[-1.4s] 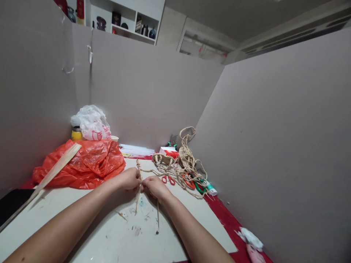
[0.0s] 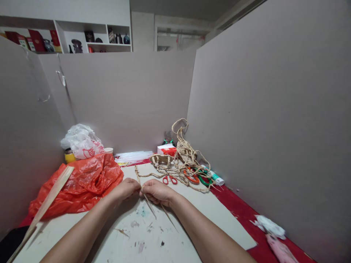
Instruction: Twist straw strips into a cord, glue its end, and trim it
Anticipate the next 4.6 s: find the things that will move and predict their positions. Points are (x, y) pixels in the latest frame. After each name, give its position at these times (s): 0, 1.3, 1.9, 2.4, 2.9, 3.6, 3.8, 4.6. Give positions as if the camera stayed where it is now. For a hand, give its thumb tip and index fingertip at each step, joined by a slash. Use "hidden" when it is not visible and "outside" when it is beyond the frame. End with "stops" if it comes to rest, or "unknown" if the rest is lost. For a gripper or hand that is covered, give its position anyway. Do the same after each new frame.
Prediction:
bundle of flat straw strips: (48, 201) (48, 201) (54, 207) (45, 179) (46, 197) stops
right hand: (143, 192)/(142, 195) (113, 170)/(113, 175) (53, 181)/(56, 181) (66, 156)/(71, 156) (109, 157)/(108, 160) (145, 193)/(147, 196) (148, 193)/(149, 198) (140, 202)/(144, 210)

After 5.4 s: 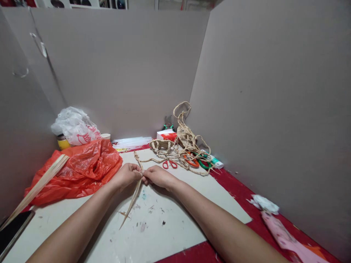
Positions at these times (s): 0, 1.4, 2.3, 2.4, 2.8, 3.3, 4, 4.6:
left hand: (143, 176)/(143, 174) (146, 176)/(143, 179) (143, 178)/(140, 183) (143, 178)/(139, 184) (142, 178)/(137, 184) (143, 178)/(139, 180) (146, 188)/(149, 187) (133, 171)/(135, 163)
right hand: (141, 172)/(144, 182) (144, 178)/(148, 180) (145, 179)/(146, 187) (146, 179)/(146, 187) (142, 188)/(141, 195) (141, 175)/(146, 184) (142, 181)/(148, 185) (139, 181)/(141, 185)

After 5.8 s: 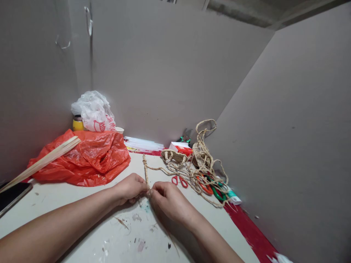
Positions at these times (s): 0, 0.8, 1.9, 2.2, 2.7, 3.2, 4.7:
left hand: (149, 191)/(146, 192) (155, 188)/(151, 191) (151, 190)/(151, 196) (152, 190)/(147, 194) (150, 190)/(147, 192) (151, 192)/(146, 192) (149, 183)/(150, 179)
right hand: (153, 191)/(154, 200) (150, 183)/(153, 198) (150, 188)/(151, 196) (151, 193)/(154, 200) (155, 194)/(158, 201) (153, 197)/(151, 205) (150, 188)/(151, 194)

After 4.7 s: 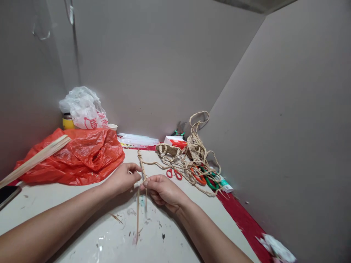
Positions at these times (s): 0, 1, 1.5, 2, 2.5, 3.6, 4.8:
twisted straw cord: (143, 172) (143, 172) (142, 169) (141, 169) (143, 169) (144, 164) (142, 162)
left hand: (143, 179)/(143, 174) (146, 186)/(144, 191) (146, 186)/(139, 189) (148, 184)/(144, 188) (147, 192)/(147, 197) (148, 180)/(151, 183) (150, 178)/(145, 184)
right hand: (143, 183)/(144, 189) (151, 187)/(153, 196) (146, 192)/(144, 198) (145, 179)/(149, 191) (147, 187)/(149, 193) (154, 182)/(157, 184) (149, 180)/(149, 182)

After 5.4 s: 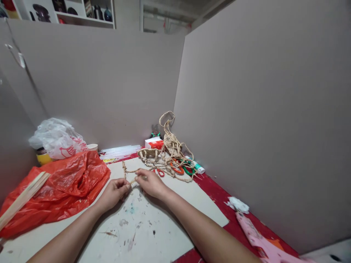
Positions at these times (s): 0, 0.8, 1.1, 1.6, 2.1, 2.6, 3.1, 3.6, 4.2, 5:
small red-handled scissors: (157, 171) (161, 175) (167, 188) (140, 189) (137, 189) (137, 189) (136, 187) (141, 225) (139, 217) (141, 215)
left hand: (133, 185)/(128, 192) (129, 184)/(127, 188) (129, 184)/(127, 187) (127, 182)/(126, 185) (125, 180)/(125, 183) (127, 182)/(127, 184) (127, 182)/(127, 184) (127, 183)/(127, 186) (131, 186)/(130, 190) (132, 194)/(138, 198)
right hand: (137, 178)/(136, 177) (161, 176)/(163, 174) (169, 197)/(174, 195) (135, 196)/(146, 198) (136, 194)/(147, 195) (138, 194)/(145, 198) (136, 192)/(144, 195) (156, 231)/(150, 220) (153, 226)/(150, 225) (125, 169)/(125, 173)

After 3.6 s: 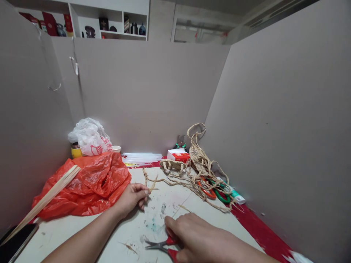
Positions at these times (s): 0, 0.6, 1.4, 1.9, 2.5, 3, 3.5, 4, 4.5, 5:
small red-handled scissors: (165, 246) (163, 236) stops
left hand: (151, 192)/(149, 195) (155, 196)/(152, 201) (155, 206)/(160, 212) unknown
right hand: (184, 262)/(176, 244) (183, 254)/(178, 252) (148, 176)/(148, 181) (127, 199)/(128, 200) (162, 195)/(165, 197) outside (175, 195)/(172, 194) (171, 173)/(172, 177) (224, 164)/(228, 169) (258, 175)/(258, 177)

